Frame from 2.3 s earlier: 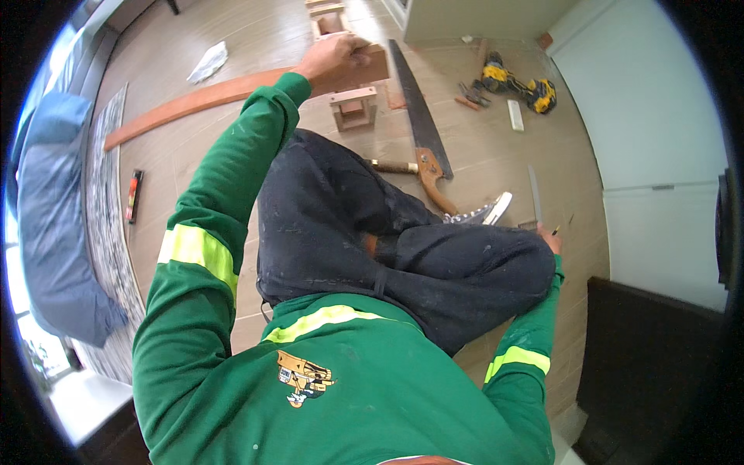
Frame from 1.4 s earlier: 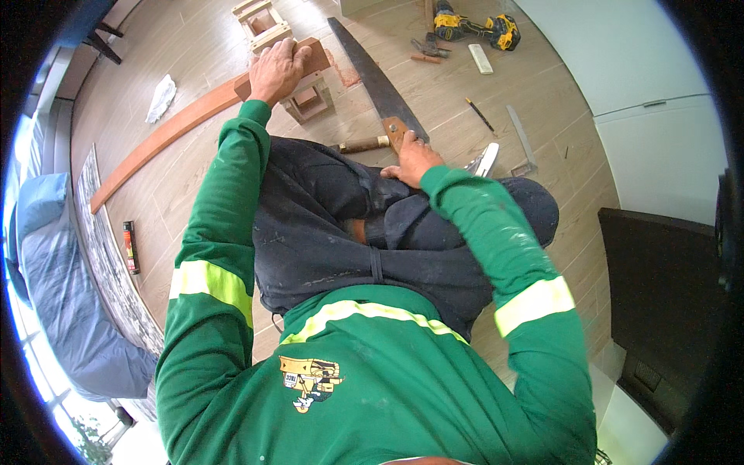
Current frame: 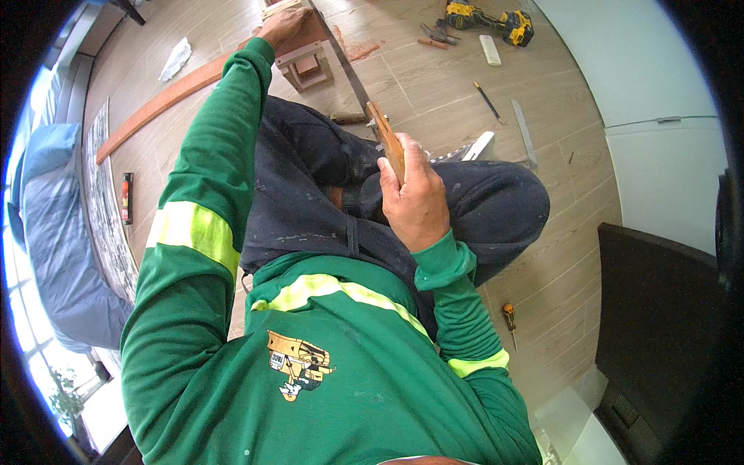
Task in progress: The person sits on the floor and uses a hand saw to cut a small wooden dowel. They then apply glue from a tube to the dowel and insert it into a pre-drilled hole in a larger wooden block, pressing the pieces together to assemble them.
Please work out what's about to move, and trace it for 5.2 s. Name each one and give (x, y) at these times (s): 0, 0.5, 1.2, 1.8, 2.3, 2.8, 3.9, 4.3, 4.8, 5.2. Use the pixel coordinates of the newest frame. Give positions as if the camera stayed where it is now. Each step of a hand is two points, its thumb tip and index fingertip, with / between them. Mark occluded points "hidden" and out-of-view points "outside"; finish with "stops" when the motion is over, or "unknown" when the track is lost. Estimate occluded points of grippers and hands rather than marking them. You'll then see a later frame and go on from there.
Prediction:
hand saw with wooden handle: (362, 95) (383, 132) (366, 100) (373, 107) (332, 40) (345, 74) (345, 82) (332, 56) (331, 33) (341, 87)
short reddish wooden block: (296, 33) (302, 32) (291, 46) (301, 38) (299, 41) (301, 43) (299, 49) (296, 45) (303, 41) (302, 44)
left hand: (304, 12)/(302, 8) (302, 14)/(301, 7) (302, 23)/(304, 13) (304, 23)/(308, 12) (299, 22)/(306, 14) (305, 23)/(313, 14) (311, 38)/(297, 21) stops
right hand: (383, 163)/(402, 133) (393, 204)/(412, 169) (382, 166)/(398, 134) (402, 197)/(418, 164) (345, 81)/(360, 61) (376, 138)/(390, 111) (386, 153)/(399, 123) (356, 100)/(369, 79) (340, 60)/(353, 48) (389, 171)/(405, 138)

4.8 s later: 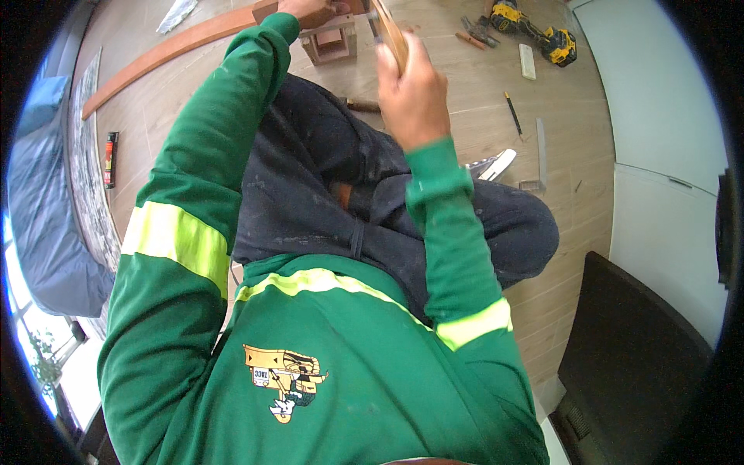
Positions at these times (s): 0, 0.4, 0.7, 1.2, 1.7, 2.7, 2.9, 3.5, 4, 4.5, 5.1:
hand saw with wooden handle: (379, 17) (403, 112) (380, 31) (410, 133) (392, 82) (394, 73) (369, 24) (372, 28) (400, 101) (405, 109) (390, 76)
left hand: (342, 7)/outside (339, 9)/outside (343, 7)/outside (338, 8)/outside (336, 8)/outside (343, 8)/outside (327, 7)/outside (336, 5)/outside stops
right hand: (381, 51)/(397, 38) (418, 195)/(440, 162) (387, 77)/(404, 58) (425, 224)/(447, 191) (407, 152)/(425, 123) (408, 136)/(426, 111) (377, 60)/(392, 41) (380, 70)/(395, 52) (420, 175)/(436, 145) (425, 191)/(443, 162) (409, 148)/(427, 121)

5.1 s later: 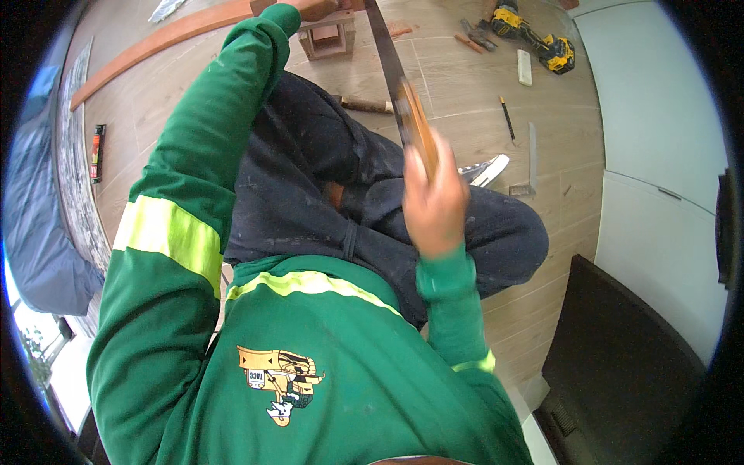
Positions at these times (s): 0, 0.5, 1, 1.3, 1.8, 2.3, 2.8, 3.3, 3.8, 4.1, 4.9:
hand saw with wooden handle: (395, 79) (385, 26) (391, 62) (394, 67) (378, 22) (389, 55) (409, 120) (401, 97) (386, 51) (407, 88) (366, 6)
short reddish wooden block: (325, 7) (329, 9) (323, 9) (328, 6) (322, 3) (327, 5) (322, 5) (317, 5) hidden hidden outside
left hand: (341, 2)/outside (343, 2)/outside outside outside outside outside outside outside outside stops
right hand: (410, 154)/(429, 127) (389, 55)/(406, 40) (406, 114)/(420, 94) (406, 121)/(422, 98) (385, 60)/(401, 48) (399, 105)/(414, 86) (429, 202)/(447, 175) (420, 169)/(437, 143) (396, 101)/(415, 81) (433, 154)/(444, 129) (380, 36)/(391, 25)

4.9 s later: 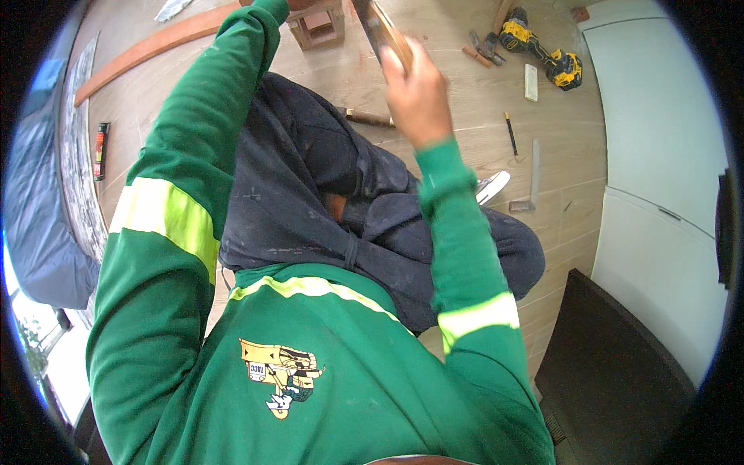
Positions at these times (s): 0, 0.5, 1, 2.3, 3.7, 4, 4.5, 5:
hand saw with wooden handle: (372, 21) (404, 100) (394, 81) (389, 75) (389, 71) (357, 9) (378, 31) (391, 135)
short reddish wooden block: (305, 3) hidden hidden (308, 3) (308, 2) outside (331, 7) hidden
right hand: (385, 53)/(397, 40) (428, 167)/(442, 143) (417, 143)/(430, 121) (412, 139)/(426, 115) (411, 138)/(425, 115) (369, 39)/(382, 29) (375, 63)/(384, 52) (403, 215)/(417, 185)

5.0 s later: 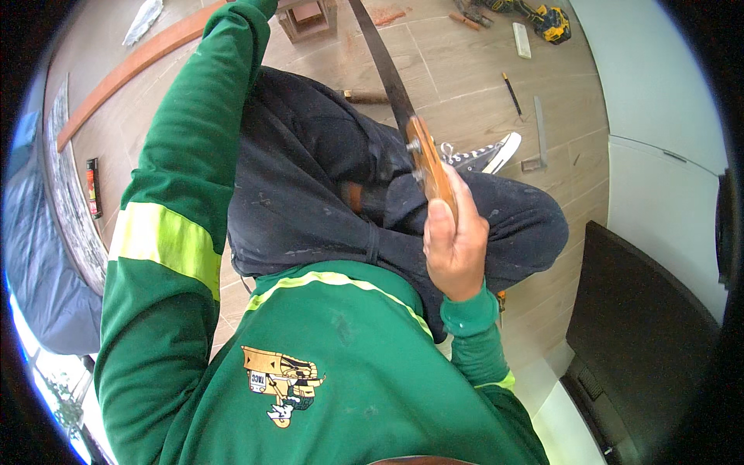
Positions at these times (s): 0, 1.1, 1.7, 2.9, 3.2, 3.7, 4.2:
hand saw with wooden handle: (402, 108) (400, 76) (396, 72) (394, 60) (356, 1) (396, 63) (410, 84)
right hand: (429, 190)/(437, 156) (434, 140)/(435, 112) (431, 135)/(433, 106) (433, 120)/(429, 95) (388, 38)/(388, 27) (439, 128)/(438, 105) (452, 164)/(452, 134)

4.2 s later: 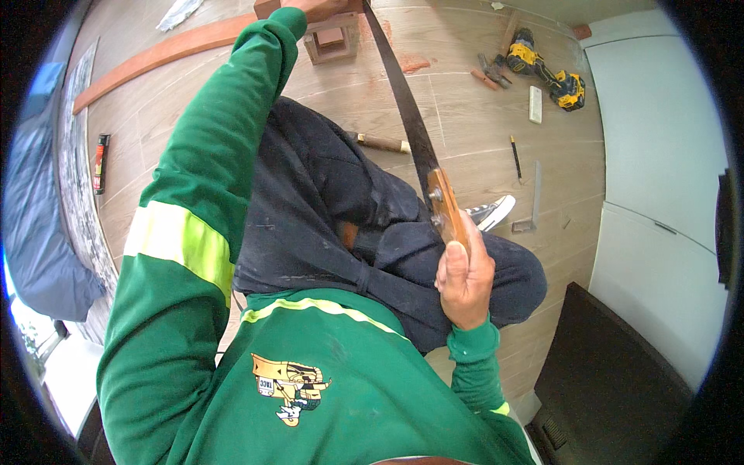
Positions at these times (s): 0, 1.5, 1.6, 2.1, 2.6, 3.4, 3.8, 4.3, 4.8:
hand saw with wooden handle: (421, 145) (378, 35) (387, 58) (379, 33) (388, 66) (379, 54) (391, 64) (399, 103) (405, 125)
short reddish wooden block: (323, 8) (315, 4) (314, 3) (316, 4) (314, 4) (309, 6) (319, 4) (311, 8) (308, 11)
right hand: (446, 227)/(450, 198) (398, 84)/(404, 67) (407, 114)/(413, 94) (398, 82)/(402, 68) (406, 114)/(412, 92) (410, 110)/(417, 93) (407, 111)/(413, 90) (422, 163)/(425, 140) (427, 187)/(430, 163)

